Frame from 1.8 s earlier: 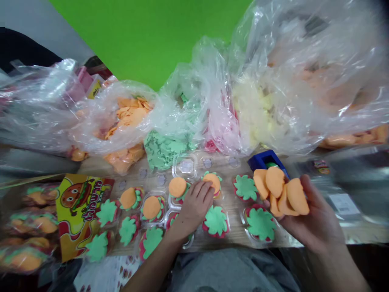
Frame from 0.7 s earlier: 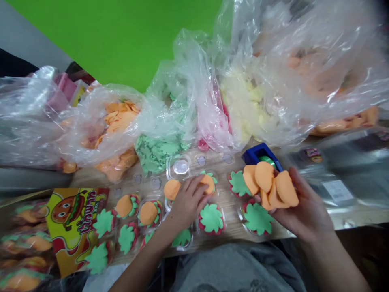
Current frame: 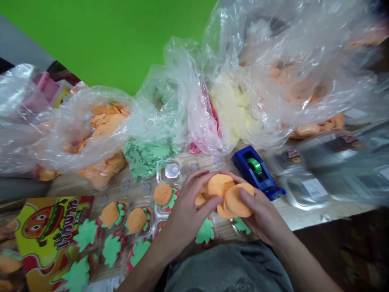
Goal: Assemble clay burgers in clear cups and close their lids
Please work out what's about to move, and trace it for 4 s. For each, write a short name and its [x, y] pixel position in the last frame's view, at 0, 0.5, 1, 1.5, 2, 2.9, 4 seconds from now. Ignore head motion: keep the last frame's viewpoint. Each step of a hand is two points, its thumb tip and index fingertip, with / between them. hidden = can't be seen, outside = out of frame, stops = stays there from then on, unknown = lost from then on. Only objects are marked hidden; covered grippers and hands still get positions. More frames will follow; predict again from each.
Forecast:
stack of orange clay bun discs: [231, 197] [300, 194] [285, 208] [314, 208] [248, 218] hidden hidden
orange clay bun disc: [219, 185] [231, 183] stops
orange clay bun disc: hidden [278, 180] [251, 191] [250, 215] hidden hidden hidden
orange clay bun disc: hidden hidden hidden hidden [240, 207] [208, 233] [208, 233]
orange clay bun disc: hidden hidden hidden hidden hidden [203, 219] [159, 243]
left hand: [216, 198]/[215, 179] [225, 175]/[228, 174] [241, 189]/[244, 187] [255, 237]/[256, 229] [244, 221]/[242, 212] [194, 233]/[195, 218] [128, 231]/[135, 224]
right hand: [238, 187]/[225, 175] [309, 183]/[296, 175] [283, 196]/[270, 186] [317, 195]/[304, 185] [270, 189]/[238, 190] [218, 197]/[193, 201] [196, 208]/[190, 197]

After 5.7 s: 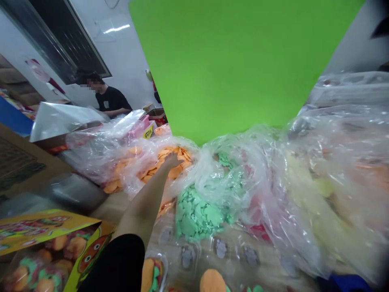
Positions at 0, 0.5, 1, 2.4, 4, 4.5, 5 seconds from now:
orange clay bun disc: hidden hidden [181, 171] outside hidden hidden hidden
left hand: [181, 159]/[179, 156] [181, 163]/[180, 161] [180, 168]/[185, 172] outside [190, 167]/[188, 163] [188, 161]/[186, 159] [196, 217]/[192, 191]

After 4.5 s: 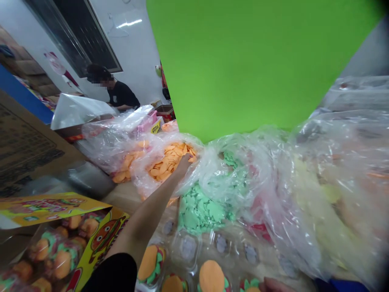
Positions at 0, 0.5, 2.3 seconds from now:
orange clay bun disc: hidden [210, 198] outside
orange clay bun disc: hidden [223, 238] outside
left hand: [193, 157]/[191, 155] [201, 208]/[198, 184] outside

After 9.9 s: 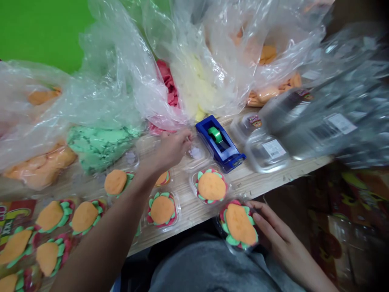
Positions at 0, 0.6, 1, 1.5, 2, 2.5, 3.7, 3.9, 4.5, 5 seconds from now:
clear lidded cup with clay burger: [238, 225] [254, 239] [196, 247] [191, 252] [182, 238] [166, 248] [187, 262] [179, 256] [184, 245] [178, 265]
orange clay bun disc: [241, 224] [259, 242] [207, 239] [208, 237] [196, 226] [181, 237] [203, 262] [192, 253] [195, 238] [188, 256]
left hand: [186, 142]/[190, 142] [170, 151]/[169, 135] [202, 270]/[174, 203] [188, 273]/[161, 229] [174, 256]/[171, 225] [177, 276]/[157, 217] outside/[185, 227] [179, 260]/[179, 214] [183, 256]/[176, 219] [176, 179]/[185, 165]
right hand: [255, 213]/[244, 207] [281, 228]/[264, 210] [238, 241]/[231, 203] [211, 265]/[231, 201] [207, 253]/[222, 208] [207, 253]/[211, 204] [210, 221]/[210, 219] [209, 239]/[202, 209] [204, 250]/[204, 210] [210, 222]/[194, 215]

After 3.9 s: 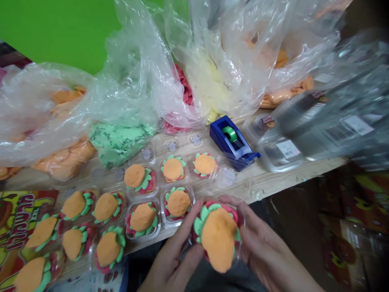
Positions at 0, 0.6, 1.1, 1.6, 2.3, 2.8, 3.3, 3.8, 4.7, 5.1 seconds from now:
clear lidded cup with clay burger: [218, 233] [219, 224] [212, 238] [222, 222] [213, 225] [213, 226] [216, 226] [218, 218] [207, 219] [211, 224]
orange clay bun disc: [219, 238] [219, 225] [213, 240] [222, 225] [213, 223] [214, 224] [217, 226] [221, 219] [209, 221] [214, 228]
left hand: [204, 244]/[201, 204] [206, 243]/[199, 209] [198, 172]/[204, 160] [219, 255]/[227, 230] [194, 242]/[218, 244] [198, 246]/[218, 249] unknown
right hand: [235, 225]/[223, 201] [230, 235]/[225, 201] [231, 213]/[214, 207] [243, 194]/[217, 192] [240, 211]/[222, 187] [241, 212]/[224, 186] [245, 206]/[232, 186] [244, 213]/[233, 187] [232, 220]/[228, 195] [237, 221]/[228, 198]

